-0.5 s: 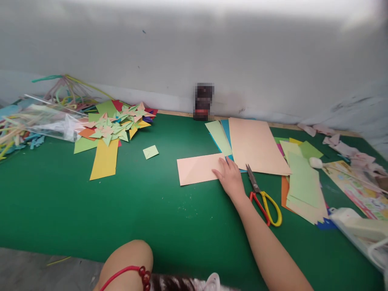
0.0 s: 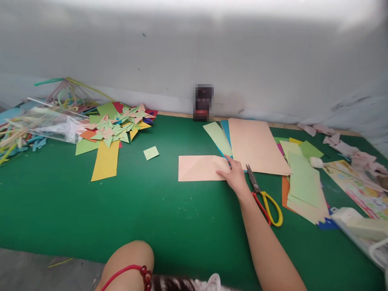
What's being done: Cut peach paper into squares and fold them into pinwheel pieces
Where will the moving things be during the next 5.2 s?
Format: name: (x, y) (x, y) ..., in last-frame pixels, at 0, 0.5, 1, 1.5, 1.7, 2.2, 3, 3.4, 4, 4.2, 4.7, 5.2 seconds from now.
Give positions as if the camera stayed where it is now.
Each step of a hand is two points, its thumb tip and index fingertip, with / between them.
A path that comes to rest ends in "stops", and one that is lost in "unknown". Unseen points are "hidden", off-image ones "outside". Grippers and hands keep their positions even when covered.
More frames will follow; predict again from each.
folded peach paper sheet: (204, 168) (207, 170) (206, 171) (209, 163) (210, 162) (212, 158) (209, 156) (208, 151) (210, 166) (212, 166) (209, 171) (208, 171)
small light green folded paper square: (151, 153) (151, 153) (151, 153) (171, 151) stops
right hand: (219, 170)/(225, 155) (226, 170)/(233, 157) (226, 170)/(230, 159) (231, 168)/(238, 156) (231, 167)/(235, 158) (233, 167)/(233, 161) (231, 168)/(231, 164) (236, 165)/(231, 163) (234, 165)/(230, 164) (231, 168)/(232, 160) (228, 171)/(226, 164) (228, 170)/(228, 158)

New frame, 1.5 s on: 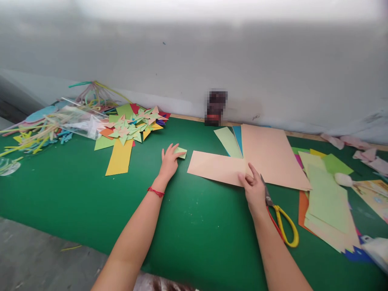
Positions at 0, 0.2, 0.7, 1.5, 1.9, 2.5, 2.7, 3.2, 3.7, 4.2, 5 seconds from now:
folded peach paper sheet: (218, 168) (219, 167) (221, 163) (218, 161) (218, 156) (218, 171) (220, 172) (218, 176) stops
left hand: (173, 158)/(186, 154) (180, 158)/(187, 148) (196, 161)/(195, 155) (186, 156)/(191, 155) (196, 163)/(195, 158) (193, 171)/(195, 172) (191, 169)/(200, 170) (197, 168)/(199, 162) (189, 157)/(192, 155) (192, 166)/(194, 162) (191, 165)/(194, 157)
right hand: (241, 175)/(249, 164) (241, 174)/(246, 165) (243, 175)/(244, 169) (242, 176)/(241, 172) (247, 174)/(242, 170) (244, 173)/(240, 171) (241, 176)/(243, 168) (237, 178)/(236, 171) (237, 177)/(239, 165) (238, 177)/(252, 161) (243, 172)/(238, 170)

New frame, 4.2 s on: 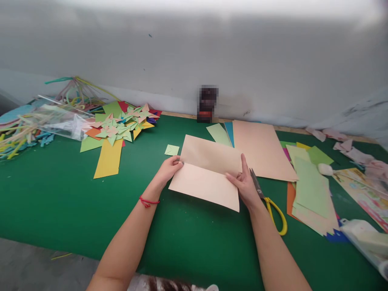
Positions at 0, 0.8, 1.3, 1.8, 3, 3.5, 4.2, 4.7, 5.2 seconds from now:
folded peach paper sheet: (209, 171) (211, 172) (212, 168) (214, 168) (205, 151) (202, 155) (212, 194) (207, 197) (209, 199)
left hand: (185, 164)/(187, 160) (184, 163)/(187, 155) (187, 163)/(185, 148) (188, 168)/(191, 166) (203, 160)/(203, 156) (194, 158)/(195, 158) (199, 170)/(196, 173) (196, 163)/(192, 173) (197, 164)/(193, 174)
right hand: (230, 173)/(244, 157) (235, 168)/(230, 166) (238, 167)/(234, 164) (236, 168)/(232, 165) (222, 166)/(221, 162) (224, 168)/(223, 166) (226, 172)/(218, 170) (220, 173)/(215, 171) (221, 172)/(217, 172)

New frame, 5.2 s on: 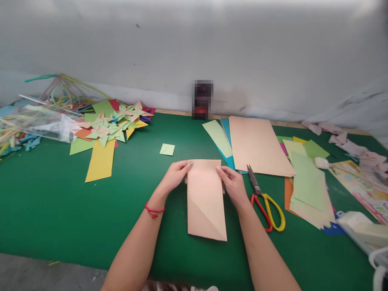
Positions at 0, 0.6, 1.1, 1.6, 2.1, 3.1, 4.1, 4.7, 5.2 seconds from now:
folded peach paper sheet: (206, 199) (204, 198) (204, 197) (206, 201) (207, 201) (205, 202) (207, 207) (204, 207) (204, 209)
left hand: (193, 163)/(189, 174) (193, 164)/(191, 171) (194, 164)/(190, 171) (194, 166)/(192, 173) (194, 166)/(192, 174) (195, 167)/(194, 173) (196, 169)/(198, 171) (197, 170)/(198, 173) (196, 171)/(198, 174)

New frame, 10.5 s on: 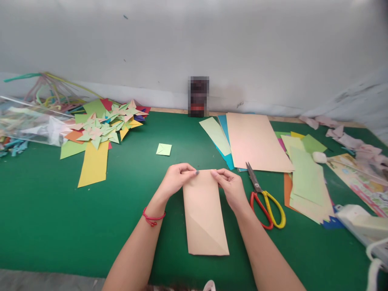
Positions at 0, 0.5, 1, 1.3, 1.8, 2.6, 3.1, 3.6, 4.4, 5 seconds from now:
folded peach paper sheet: (204, 213) (204, 213) (204, 213) (204, 212) (205, 212) (214, 215) (216, 217) (210, 227) (208, 220) (208, 219)
left hand: (197, 171)/(196, 176) (196, 171)/(196, 176) (197, 172)/(196, 175) (197, 171)/(196, 176) (197, 172)/(197, 176) (194, 170)/(192, 176) (192, 168)/(192, 177) (200, 178)/(202, 182) (201, 180)/(201, 184) (199, 175)/(198, 184)
right hand: (214, 173)/(211, 175) (213, 173)/(212, 176) (213, 173)/(212, 176) (213, 173)/(211, 176) (213, 173)/(211, 175) (217, 171)/(216, 173) (217, 172)/(215, 173) (208, 179)/(206, 181) stops

